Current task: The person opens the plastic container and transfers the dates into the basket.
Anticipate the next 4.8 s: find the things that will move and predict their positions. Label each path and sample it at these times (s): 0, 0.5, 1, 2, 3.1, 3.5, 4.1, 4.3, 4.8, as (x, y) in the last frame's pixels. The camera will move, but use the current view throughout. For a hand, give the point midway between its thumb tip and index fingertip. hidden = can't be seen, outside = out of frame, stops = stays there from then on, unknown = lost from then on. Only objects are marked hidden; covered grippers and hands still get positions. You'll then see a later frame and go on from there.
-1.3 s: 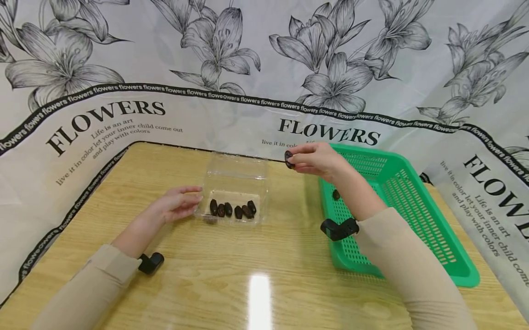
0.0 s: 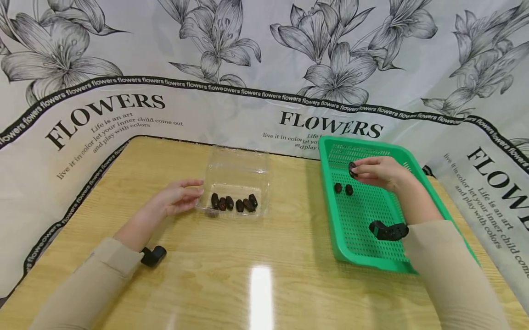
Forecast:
dark brown date: (353, 170) (360, 183) (359, 190) stops
right hand: (359, 166) (363, 180) (366, 187) (362, 174) (270, 172) (257, 186) (262, 192) stops

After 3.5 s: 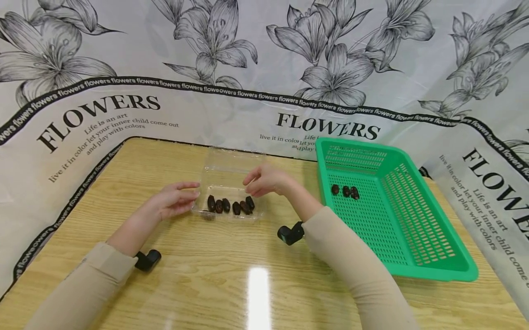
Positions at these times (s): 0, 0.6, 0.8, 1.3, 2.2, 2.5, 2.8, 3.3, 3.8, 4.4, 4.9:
dark brown date: (250, 203) (252, 207) (250, 208) (248, 205) (248, 175) (271, 165) (294, 161) (326, 165) (355, 174) (365, 182) (367, 189)
right hand: (254, 188) (258, 195) (255, 197) (255, 194) (254, 172) (276, 162) (299, 157) (329, 160) (357, 168) (369, 176) (370, 184)

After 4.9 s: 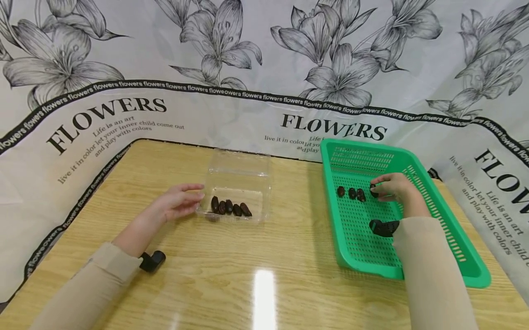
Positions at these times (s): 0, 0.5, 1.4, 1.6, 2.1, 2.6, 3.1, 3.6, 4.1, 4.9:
dark brown date: (246, 210) (246, 210) (246, 210) (246, 210) (246, 210) (246, 210) (246, 210) (247, 211) (247, 205) (254, 182)
right hand: (377, 186) (377, 189) (365, 162) (344, 155) (282, 171) (253, 196) (249, 207) (249, 208) (250, 203) (260, 179)

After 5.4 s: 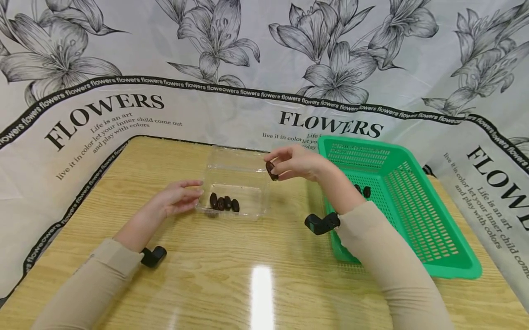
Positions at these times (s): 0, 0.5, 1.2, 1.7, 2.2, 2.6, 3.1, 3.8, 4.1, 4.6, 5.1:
dark brown date: (271, 171) (288, 166) (320, 164) (342, 171) (344, 188) (340, 202) stops
right hand: (278, 167) (294, 163) (325, 160) (345, 167) (350, 183) (345, 196) (344, 198) (349, 179) (341, 162) (291, 167) (255, 186)

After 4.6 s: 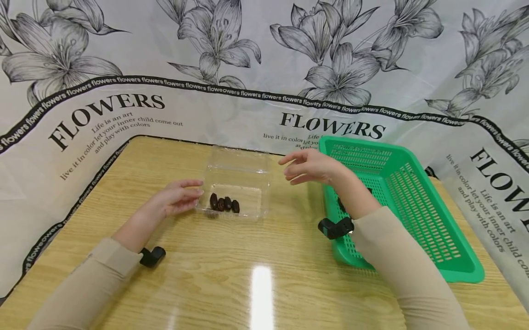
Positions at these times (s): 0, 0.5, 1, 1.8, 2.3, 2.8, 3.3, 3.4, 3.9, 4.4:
dark brown date: (235, 206) (235, 206) (236, 207) (237, 199) (247, 179) (288, 164) (322, 166) (327, 169) (344, 180) (350, 190)
right hand: (292, 168) (256, 188) (242, 204) (242, 198) (254, 177) (294, 162) (327, 163) (333, 165) (349, 175) (356, 186)

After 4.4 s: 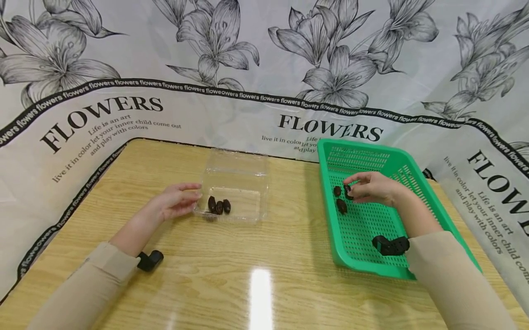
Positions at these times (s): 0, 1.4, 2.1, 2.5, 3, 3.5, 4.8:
dark brown date: (348, 192) (349, 208) stops
right hand: (354, 188) (355, 203) (347, 173) (314, 164) (268, 179) (242, 198) (232, 205)

